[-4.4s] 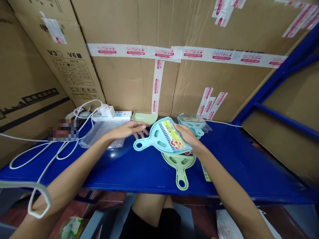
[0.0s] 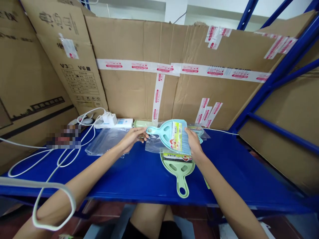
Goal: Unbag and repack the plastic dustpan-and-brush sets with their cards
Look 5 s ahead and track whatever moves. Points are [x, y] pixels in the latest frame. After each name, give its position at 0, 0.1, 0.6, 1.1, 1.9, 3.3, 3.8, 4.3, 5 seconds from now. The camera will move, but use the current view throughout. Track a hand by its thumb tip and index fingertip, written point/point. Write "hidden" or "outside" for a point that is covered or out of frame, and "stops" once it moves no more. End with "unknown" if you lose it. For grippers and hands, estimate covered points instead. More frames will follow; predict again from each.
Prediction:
blue dustpan-and-brush set with card: [172, 135] [171, 136] [168, 134] [165, 132] [163, 131] [167, 134] [197, 118] [191, 127] [190, 130]
clear plastic bag: [165, 139] [164, 140] [165, 137] [167, 134] [165, 132] [169, 135] [199, 119] [192, 128] [191, 129]
left hand: [149, 129]/[148, 134] [149, 131]/[149, 134] [145, 131]/[147, 132] [143, 128]/[144, 129] [141, 126]/[142, 127] [146, 133]/[147, 130] [150, 133]/[151, 132] [149, 134]/[149, 133] [151, 138]/[151, 135]
right hand: [183, 127]/[181, 129] [182, 128]/[180, 130] [183, 128]/[183, 129] [180, 130]/[182, 127] [177, 130]/[177, 129] [175, 134]/[178, 130] [203, 119]/[202, 112] [192, 123]/[187, 122] unknown

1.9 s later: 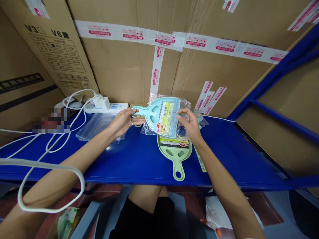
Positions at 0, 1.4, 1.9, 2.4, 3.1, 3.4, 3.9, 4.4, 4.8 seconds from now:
blue dustpan-and-brush set with card: [162, 116] [165, 119] [199, 104] [191, 114] stops
clear plastic bag: [164, 118] [167, 121] [201, 104] [192, 115] stops
left hand: [137, 111]/[138, 111] [143, 118]/[145, 115] [147, 119]/[149, 117] [147, 120]/[147, 119] [148, 124]/[149, 121] stops
right hand: [177, 116]/[177, 114] [174, 120]/[178, 116] [206, 104]/[205, 97] [192, 109]/[187, 108] unknown

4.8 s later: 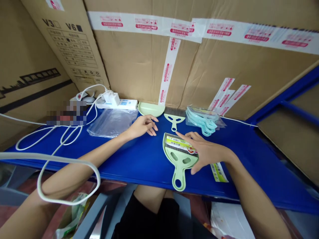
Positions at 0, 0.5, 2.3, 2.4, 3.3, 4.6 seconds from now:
green dustpan-and-brush set with card: [180, 153] [178, 138] [182, 132] [183, 131] [189, 134] [169, 157]
clear plastic bag: [113, 123] [113, 123] [118, 125] [117, 124] [144, 166] [157, 167]
left hand: [157, 126]/[157, 122] [161, 123]/[160, 126] [114, 120]/[111, 119] [115, 115]/[113, 114] [158, 150]/[156, 150] [172, 150]/[171, 148]
right hand: [191, 174]/[177, 132] [181, 157]/[184, 117] [194, 121]/[192, 123] [195, 120]/[193, 122] [199, 120]/[195, 123] [175, 133]/[171, 135]

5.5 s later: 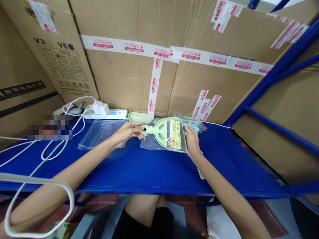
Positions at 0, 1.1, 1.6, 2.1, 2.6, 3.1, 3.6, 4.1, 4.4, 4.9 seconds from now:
green dustpan-and-brush set with card: [167, 133] [171, 140] [165, 135] [196, 116] [180, 114] [183, 118] stops
clear plastic bag: [163, 135] [173, 144] [166, 137] [197, 117] [180, 114] [183, 118] stops
green dustpan: [141, 118] [141, 118] [141, 118] [141, 118] [141, 118] [141, 118] [141, 119] [141, 120] [146, 125] [155, 151]
green hand brush: [159, 118] [159, 118] [159, 118] [159, 118] [159, 118] [159, 118] [161, 124] [160, 126] [170, 129] [170, 134]
left hand: [147, 128]/[148, 126] [147, 127]/[149, 127] [147, 127]/[149, 127] [147, 124]/[149, 128] [147, 126]/[148, 130] [147, 127]/[149, 130] [141, 130]/[139, 131] [137, 129]/[136, 130] [133, 125]/[130, 126] [138, 135]/[135, 135]
right hand: [184, 126]/[182, 125] [178, 131]/[179, 126] [178, 131]/[182, 130] [198, 105]/[196, 105] [191, 109]/[193, 110] [192, 125]/[193, 122] [166, 136]/[160, 138] [180, 123]/[175, 122] [198, 115]/[196, 117] [190, 120]/[189, 123]

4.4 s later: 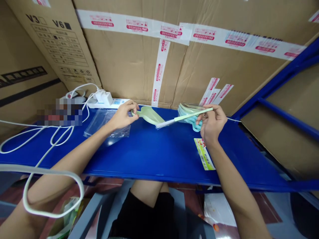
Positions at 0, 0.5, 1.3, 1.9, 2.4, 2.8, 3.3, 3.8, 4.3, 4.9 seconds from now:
green dustpan: [150, 116] [159, 142] [162, 142] [163, 141] [164, 138] [165, 142] [165, 143] [165, 144] [163, 139] [160, 136]
green hand brush: [177, 119] [176, 124] [167, 129] [178, 121] [172, 128] [162, 138] [162, 139] [161, 141] [161, 137] [158, 134]
left hand: [137, 116]/[133, 116] [142, 126]/[138, 125] [145, 128]/[144, 129] [145, 128]/[144, 128] [149, 125]/[148, 123] [150, 115]/[152, 123] [157, 129]/[153, 129] [157, 132]/[152, 130] [154, 129]/[150, 126] [151, 126]/[147, 123]
right hand: [207, 106]/[204, 108] [198, 111]/[196, 114] [163, 150]/[169, 111] [177, 135]/[178, 106] [166, 143]/[174, 107] [163, 151]/[157, 129] [162, 152]/[157, 132] [164, 153]/[157, 133] [168, 150]/[160, 129] [170, 145]/[165, 125]

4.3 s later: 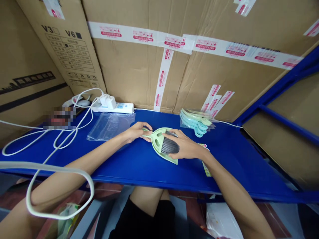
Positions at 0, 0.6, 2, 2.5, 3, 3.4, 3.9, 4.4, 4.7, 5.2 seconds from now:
yellow-green label card: [205, 163] [205, 163] [205, 163] [213, 169] [211, 167] [209, 162] [202, 130] [175, 142] [173, 143] [172, 143]
right hand: [170, 156]/[162, 134] [172, 151]/[167, 131] [189, 144]/[185, 138] [203, 154]/[197, 149] [208, 154]/[200, 150] [211, 150]/[206, 145] [185, 132]/[187, 129] [172, 140]/[169, 135] [169, 149]/[166, 138] [175, 138]/[171, 131]

